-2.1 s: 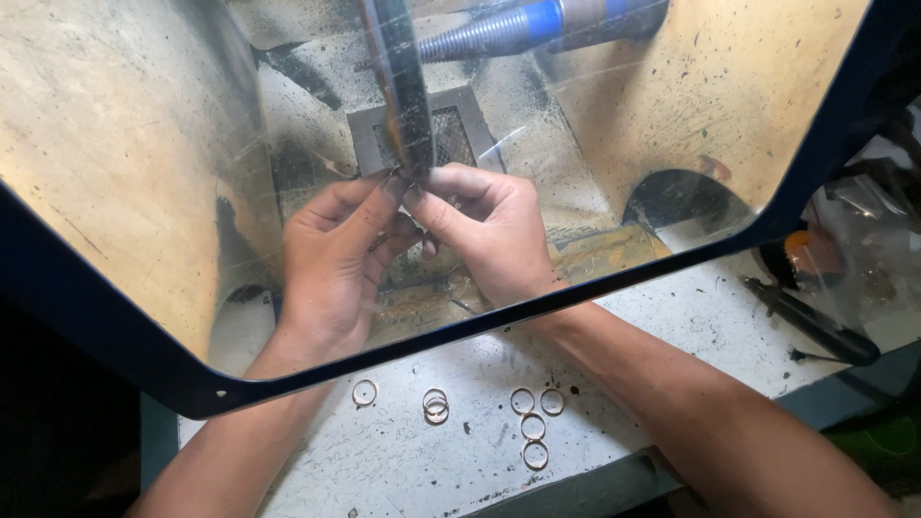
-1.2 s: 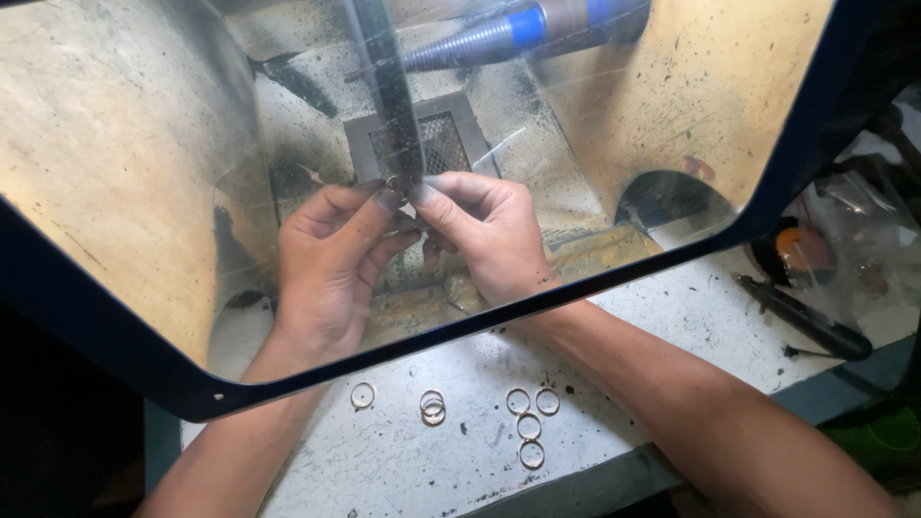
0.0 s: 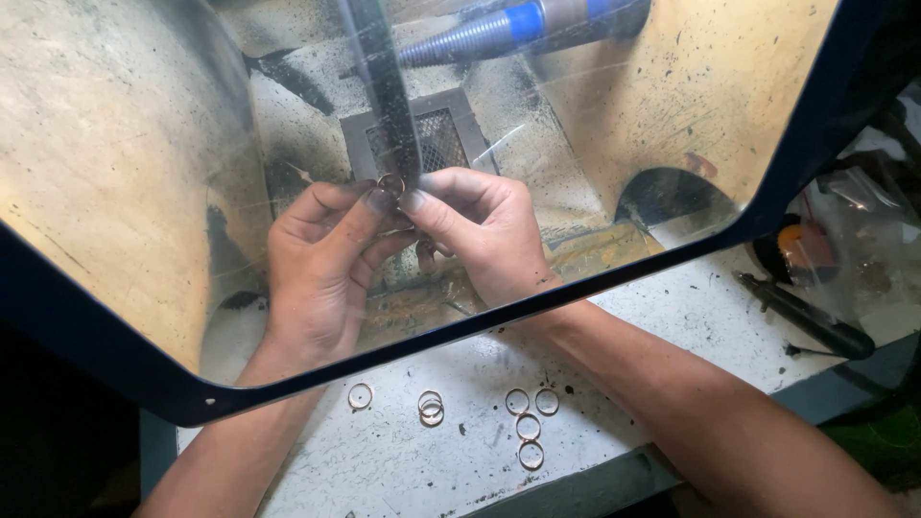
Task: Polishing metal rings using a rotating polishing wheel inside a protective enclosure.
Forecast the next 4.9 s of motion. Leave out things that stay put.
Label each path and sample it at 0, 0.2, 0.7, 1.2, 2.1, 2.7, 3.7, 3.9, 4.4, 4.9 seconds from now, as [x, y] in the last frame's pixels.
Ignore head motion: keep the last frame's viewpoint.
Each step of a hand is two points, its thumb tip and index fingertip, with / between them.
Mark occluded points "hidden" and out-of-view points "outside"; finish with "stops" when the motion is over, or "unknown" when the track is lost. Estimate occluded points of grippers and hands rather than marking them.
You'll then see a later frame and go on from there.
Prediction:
left hand: [382, 201]/[371, 205] [381, 203]/[377, 176] [384, 206]/[370, 213] [382, 201]/[377, 203] [385, 202]/[382, 182] [383, 201]/[384, 198] [380, 197]/[380, 202] [380, 199]/[380, 201] [381, 199]/[380, 200] [384, 205]/[376, 170]

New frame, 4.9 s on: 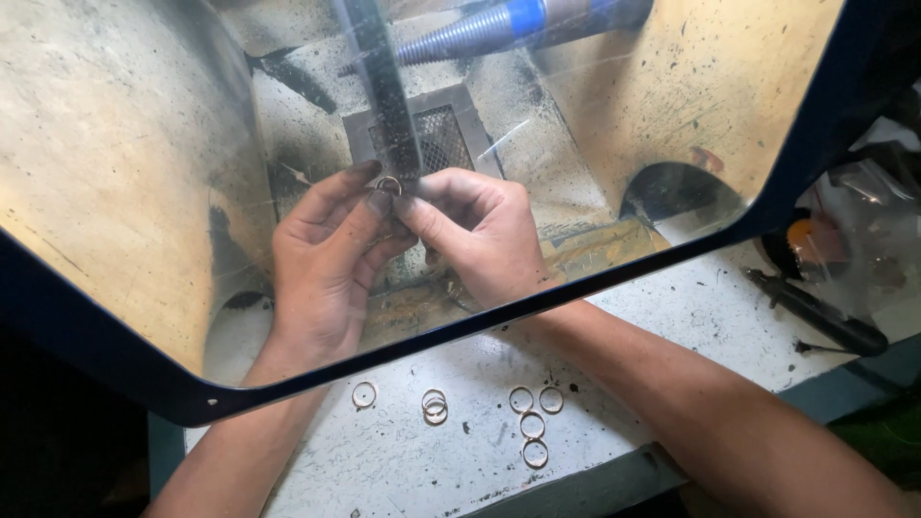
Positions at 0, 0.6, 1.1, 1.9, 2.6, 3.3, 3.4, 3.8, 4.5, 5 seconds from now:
thin metal ring: [389, 189] [408, 189] [394, 193] [393, 190] [391, 189] [395, 188] [397, 187] [404, 184] [407, 185] [397, 187]
left hand: [385, 203]/[376, 168] [390, 193]/[386, 191] [380, 206]/[374, 210] [380, 203]/[373, 197] [386, 206]/[381, 183] [390, 202]/[377, 165] [385, 203]/[383, 188] [399, 187]/[384, 187] [399, 190]/[387, 194] [385, 191]/[380, 195]
right hand: [397, 203]/[394, 206] [419, 182]/[407, 189] [405, 203]/[398, 195] [404, 202]/[397, 196] [399, 206]/[398, 200] [405, 204]/[401, 198] [407, 201]/[403, 198] [415, 184]/[398, 181] [424, 177]/[409, 186] [408, 197]/[400, 196]

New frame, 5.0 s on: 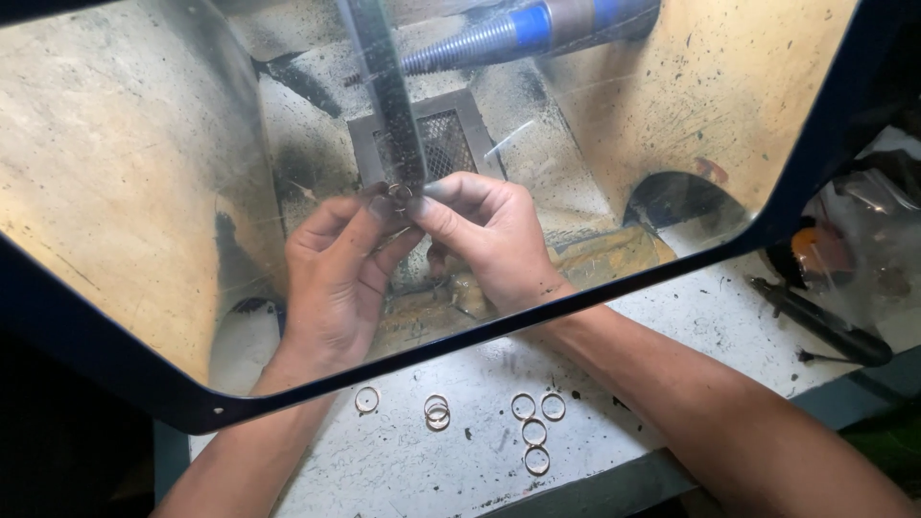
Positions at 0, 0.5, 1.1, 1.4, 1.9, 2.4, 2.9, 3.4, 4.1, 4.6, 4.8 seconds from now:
left hand: [388, 200]/[384, 203] [395, 192]/[384, 177] [395, 196]/[382, 205] [390, 201]/[382, 194] [385, 200]/[377, 210] [391, 199]/[378, 182] [391, 201]/[385, 194] [390, 201]/[388, 203] stops

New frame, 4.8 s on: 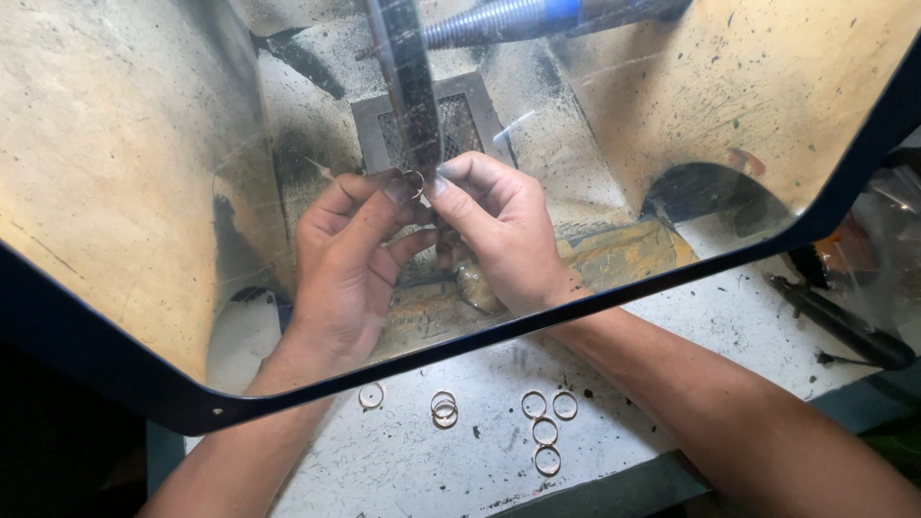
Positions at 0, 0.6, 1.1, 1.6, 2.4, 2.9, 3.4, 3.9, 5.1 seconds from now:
left hand: [400, 187]/[397, 194] [404, 188]/[401, 192] [411, 187]/[401, 175] [413, 183]/[403, 168] [409, 181]/[399, 166] [406, 182]/[396, 167] [393, 185]/[393, 181] [410, 188]/[401, 191] [408, 185]/[394, 199]
right hand: [430, 183]/[416, 194] [430, 185]/[417, 196] [441, 178]/[421, 194] [440, 174]/[420, 184] [426, 192]/[416, 184] [422, 191]/[412, 186] [413, 198]/[406, 187] [440, 174]/[420, 185] [435, 178]/[415, 179]

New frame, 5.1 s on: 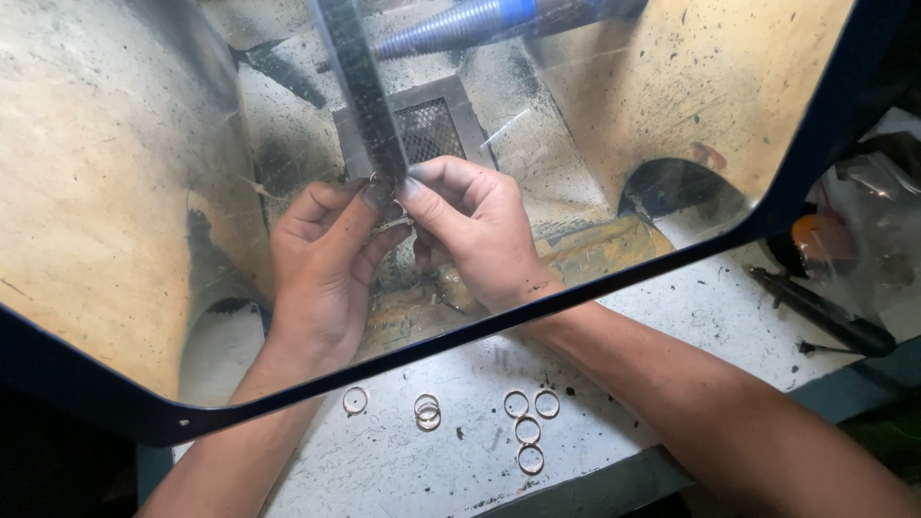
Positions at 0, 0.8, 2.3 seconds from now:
thin metal ring: [386, 184] [386, 185] [370, 209]
left hand: [377, 193]/[365, 208] [380, 188]/[370, 198] [325, 213]/[345, 183]
right hand: [402, 185]/[385, 187] [402, 189]/[386, 190] [376, 227]/[371, 207]

